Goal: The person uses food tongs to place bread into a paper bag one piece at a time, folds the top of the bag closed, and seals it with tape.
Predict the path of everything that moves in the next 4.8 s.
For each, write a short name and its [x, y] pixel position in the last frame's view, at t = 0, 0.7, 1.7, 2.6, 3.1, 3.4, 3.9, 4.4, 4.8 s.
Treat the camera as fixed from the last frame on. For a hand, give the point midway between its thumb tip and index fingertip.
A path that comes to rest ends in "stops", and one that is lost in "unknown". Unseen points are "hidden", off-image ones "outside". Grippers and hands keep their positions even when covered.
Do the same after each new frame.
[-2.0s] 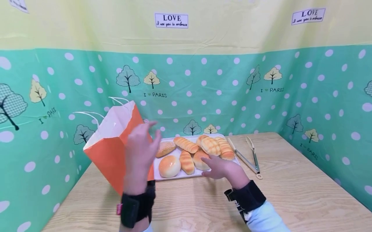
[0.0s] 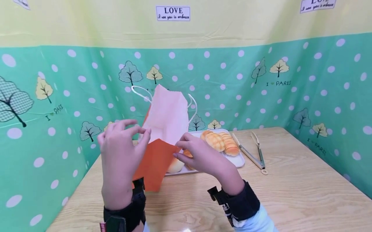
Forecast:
orange paper bag: [159, 143] [152, 146] [153, 146] [148, 143] stops
left hand: [145, 132] [145, 136] [145, 137] [136, 135] stops
right hand: [173, 158] [170, 166] [211, 144] [253, 164] [257, 164] [262, 165] [265, 155] [259, 161] [265, 156]

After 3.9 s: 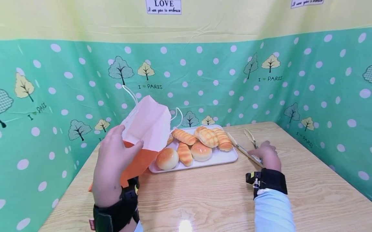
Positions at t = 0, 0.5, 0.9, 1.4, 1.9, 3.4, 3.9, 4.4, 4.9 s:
metal tongs with cream tips: [246, 147] [246, 146] [252, 145] [249, 139] [232, 138] [228, 145] [226, 142] [223, 129] [221, 116]
crosshatched oval bun: [208, 137] [208, 137] [208, 137] [208, 137] [208, 137] [209, 137] [207, 134] [203, 118] [196, 97]
right hand: [258, 150] [252, 156] [258, 151] [249, 145] [233, 138] [233, 149] [233, 146] [230, 134] [226, 124]

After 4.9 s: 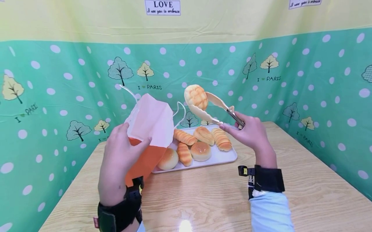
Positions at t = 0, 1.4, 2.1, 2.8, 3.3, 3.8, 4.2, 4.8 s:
orange paper bag: [146, 146] [144, 150] [142, 150] [140, 149] stops
metal tongs with cream tips: [221, 115] [182, 131] [182, 131] [202, 120] [232, 126] [224, 150] [222, 152] [218, 152]
crosshatched oval bun: [196, 97] [149, 121] hidden hidden hidden hidden hidden hidden
left hand: [134, 131] [126, 131] [126, 131] [125, 134] stops
right hand: [225, 124] [189, 136] [189, 137] [210, 126] [237, 131] [231, 153] [228, 153] [224, 153]

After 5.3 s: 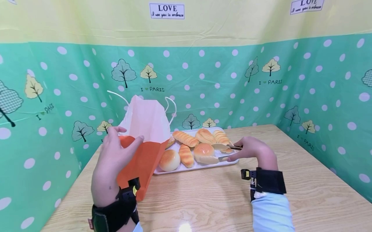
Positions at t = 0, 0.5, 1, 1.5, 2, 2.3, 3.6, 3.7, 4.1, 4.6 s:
metal tongs with cream tips: [224, 153] [224, 152] [224, 148] [220, 140] [223, 117] [220, 108] [187, 130] [187, 130] [187, 131] [182, 136]
round sesame bun: [204, 153] [203, 152] [201, 147] [196, 136] [199, 101] [197, 86] [160, 121] [160, 122] [159, 123] [154, 130]
right hand: [229, 153] [229, 153] [228, 148] [225, 140] [227, 119] [223, 113] [193, 135] [193, 135] [192, 135] [187, 140]

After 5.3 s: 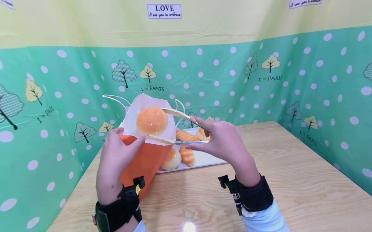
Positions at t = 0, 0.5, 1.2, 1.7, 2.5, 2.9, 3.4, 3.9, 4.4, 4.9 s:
orange paper bag: [144, 150] [142, 151] [126, 151] [127, 149] stops
metal tongs with cream tips: [183, 130] [180, 131] [186, 123] [201, 115] [218, 112] [221, 112] [227, 114] [230, 115] stops
round sesame bun: [152, 121] [156, 134] hidden hidden hidden hidden hidden hidden hidden hidden
left hand: [127, 132] [124, 133] [103, 131] [104, 129] [108, 128] [110, 128] [118, 132] [113, 135] [113, 132] [115, 133]
right hand: [186, 135] [185, 134] [191, 127] [204, 117] [220, 113] [223, 113] [228, 114] [231, 115] stops

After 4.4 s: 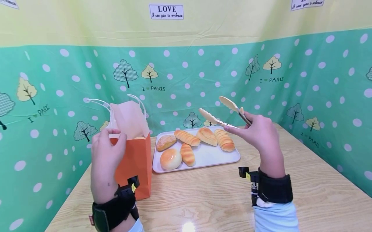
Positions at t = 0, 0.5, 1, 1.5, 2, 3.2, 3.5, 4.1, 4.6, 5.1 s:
metal tongs with cream tips: [232, 118] [232, 119] [233, 120] [237, 128] [239, 137] [239, 144] [239, 144] [240, 142] [241, 138] [241, 134]
striped oblong bread roll: [225, 140] [225, 140] [225, 140] [225, 140] [225, 140] [224, 139] [224, 139] [225, 138] [227, 135] [228, 132]
right hand: [234, 118] [234, 120] [235, 120] [240, 128] [240, 144] [241, 152] [241, 152] [241, 149] [245, 142] [244, 143]

